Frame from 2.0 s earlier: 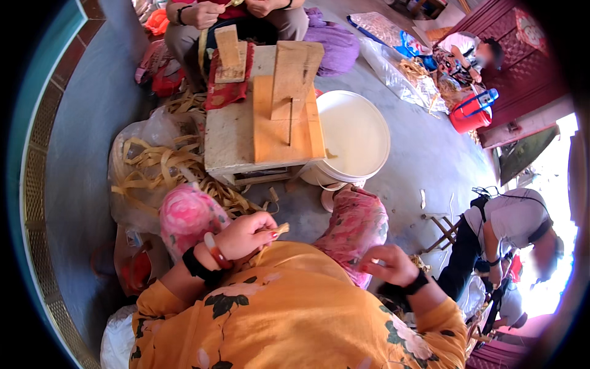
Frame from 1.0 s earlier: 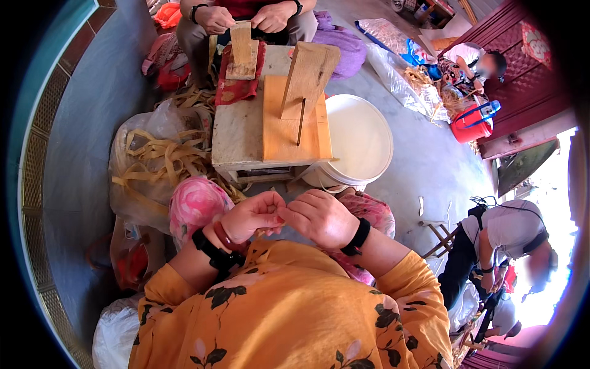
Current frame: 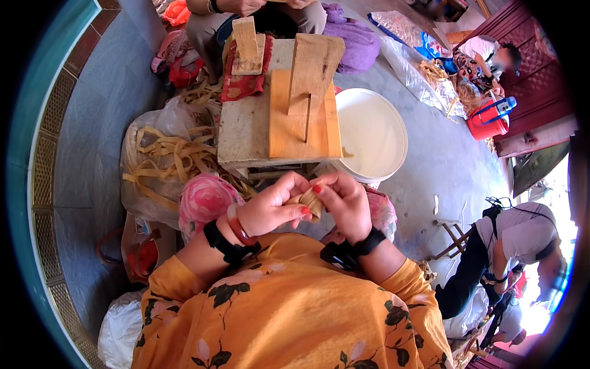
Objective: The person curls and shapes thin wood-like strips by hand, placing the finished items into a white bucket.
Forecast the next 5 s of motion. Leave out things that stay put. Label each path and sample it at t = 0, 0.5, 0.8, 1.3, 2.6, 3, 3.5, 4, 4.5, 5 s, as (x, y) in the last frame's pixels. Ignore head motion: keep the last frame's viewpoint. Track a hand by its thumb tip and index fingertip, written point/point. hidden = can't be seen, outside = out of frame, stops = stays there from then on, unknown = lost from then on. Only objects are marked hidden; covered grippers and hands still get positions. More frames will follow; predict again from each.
long thin tan strip: (311, 201) (304, 193) (301, 191) (297, 189) (303, 143) (309, 156) (288, 177) (307, 201) (302, 189) (301, 191)
left hand: (305, 210)/(312, 193) (301, 201)/(304, 197) (298, 194)/(303, 188) (296, 192)/(301, 183) (289, 137)/(285, 148) (294, 151)/(293, 160) (283, 187)/(298, 170) (303, 210)/(309, 195) (301, 197)/(303, 190) (292, 189)/(298, 186)
right hand: (317, 190)/(314, 183) (320, 191)/(316, 175) (309, 199)/(307, 184) (305, 200)/(306, 194) (328, 147)/(328, 139) (335, 159)/(329, 138) (296, 227)/(290, 220) (314, 190)/(312, 186) (317, 192)/(315, 178) (307, 198)/(309, 203)

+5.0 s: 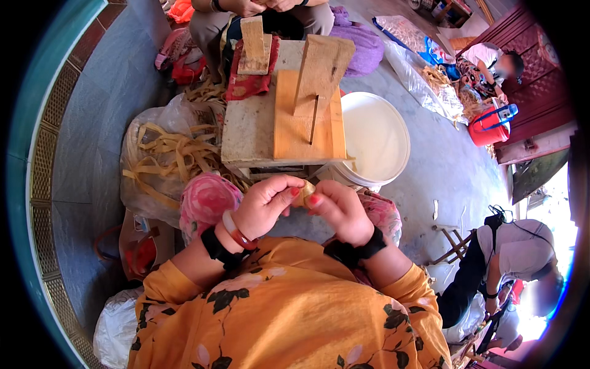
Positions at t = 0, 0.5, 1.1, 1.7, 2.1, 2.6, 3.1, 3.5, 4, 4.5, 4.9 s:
long thin tan strip: (305, 192) (298, 196) (298, 131) (291, 176) (298, 226) (312, 210) (303, 199) (305, 198) (297, 201) (310, 149) (306, 167)
left hand: (297, 190)/(303, 187) (303, 174)/(303, 165) (291, 126)/(286, 131) (278, 181)/(288, 189) (301, 222)/(307, 215) (303, 210)/(313, 195) (306, 209)/(309, 200) (301, 200)/(308, 196) (297, 171)/(300, 167) (297, 145)/(294, 158) (294, 165)/(296, 172)
right hand: (311, 199)/(313, 205) (310, 209)/(316, 202) (344, 135)/(343, 129) (333, 194)/(327, 183) (311, 217)/(306, 213) (318, 201)/(313, 193) (319, 208)/(318, 202) (313, 202)/(315, 206) (307, 210)/(313, 200) (332, 152)/(334, 146) (356, 159)/(354, 137)

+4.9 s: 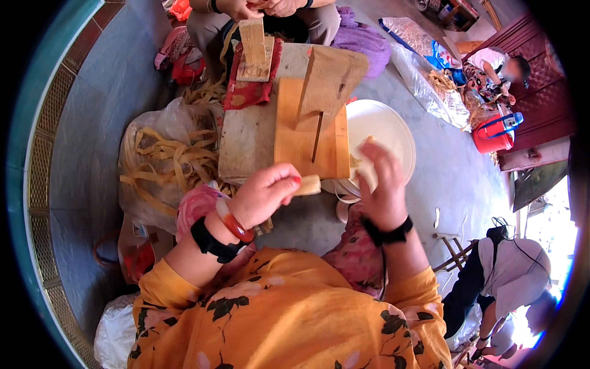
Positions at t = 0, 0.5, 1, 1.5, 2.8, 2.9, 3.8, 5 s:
long thin tan strip: (308, 185) (309, 241) (336, 227) (312, 229) (312, 234) (310, 234) (292, 237) (304, 178)
left hand: (295, 183)/(297, 190) (294, 239)/(292, 245) (310, 237)/(343, 225) (310, 237)/(315, 224) (313, 237)/(315, 227) (310, 242)/(314, 234) (294, 197)/(299, 197) (294, 171)/(291, 182)
right hand: (361, 177)/(360, 155) (346, 236)/(342, 227) (320, 263)/(317, 258) (317, 219)/(316, 214) (329, 237)/(328, 234) (329, 231)/(330, 230) (307, 257)/(316, 259) (356, 180)/(354, 156)

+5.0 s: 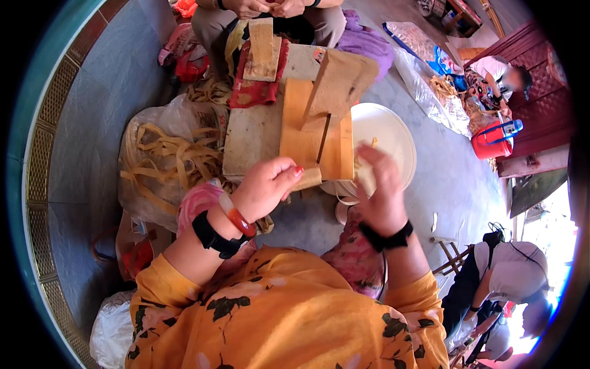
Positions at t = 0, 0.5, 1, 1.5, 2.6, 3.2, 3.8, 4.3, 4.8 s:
long thin tan strip: (308, 178) (298, 206) (312, 241) (314, 226) (301, 228) (315, 149) (289, 244) (297, 236) (295, 240)
left hand: (298, 171)/(295, 182) (296, 216)/(311, 209) (309, 244)/(315, 243) (310, 227)/(310, 218) (307, 205)/(312, 202) (303, 144)/(298, 147) (291, 236)/(292, 241) stops
right hand: (359, 181)/(358, 157) (311, 257)/(299, 247) (324, 230)/(321, 224) (322, 230)/(324, 217) (315, 241)/(322, 238) (347, 153)/(347, 149) (304, 250)/(298, 239) (323, 270)/(329, 266) outside

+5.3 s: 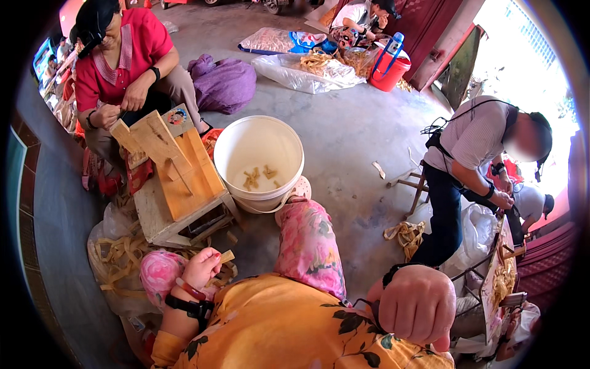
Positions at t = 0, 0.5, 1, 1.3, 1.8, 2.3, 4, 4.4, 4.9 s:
long thin tan strip: (226, 256) (228, 255) (227, 253) (226, 256) (229, 256) (230, 257) (232, 263) (230, 250) (214, 242)
left hand: (218, 254)/(222, 259) (221, 252)/(224, 258) (219, 249)/(222, 254) (220, 253)/(222, 257) (222, 254)/(224, 258) (223, 254)/(226, 258) (230, 260)/(234, 261) (220, 260)/(223, 265) (209, 250)/(216, 235)
right hand: (443, 343)/(425, 336) (459, 335)/(444, 328) (409, 260)/(382, 282) (314, 223)/(312, 246) (302, 231)/(302, 244) (303, 239)/(304, 247) (248, 269)/(239, 257) (247, 248)/(238, 239) (231, 268)/(221, 262)

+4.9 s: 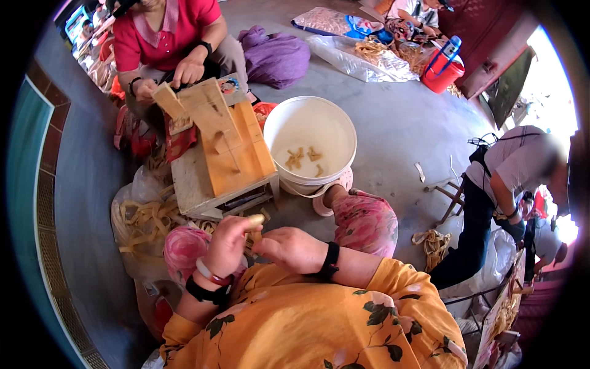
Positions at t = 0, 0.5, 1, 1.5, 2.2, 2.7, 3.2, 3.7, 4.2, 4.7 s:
long thin tan strip: (255, 225) (262, 231) (257, 229) (257, 219) (249, 214) (234, 169) (252, 210) (265, 237) (259, 220) (263, 222)
left hand: (248, 233)/(258, 219) (260, 237)/(259, 223) (258, 235)/(258, 230) (251, 223)/(257, 218) (242, 209)/(245, 213) (224, 167)/(223, 171) (235, 216)/(241, 222) (264, 240)/(266, 233) (262, 229)/(261, 216) (255, 225)/(260, 218)
right hand: (269, 255)/(260, 247) (265, 219)/(264, 219) (270, 225)/(262, 217) (260, 230)/(267, 230) (265, 212)/(263, 206) (274, 153)/(271, 146) (278, 206)/(270, 200) (268, 226)/(264, 222) (271, 224)/(262, 209) (267, 230)/(272, 230)

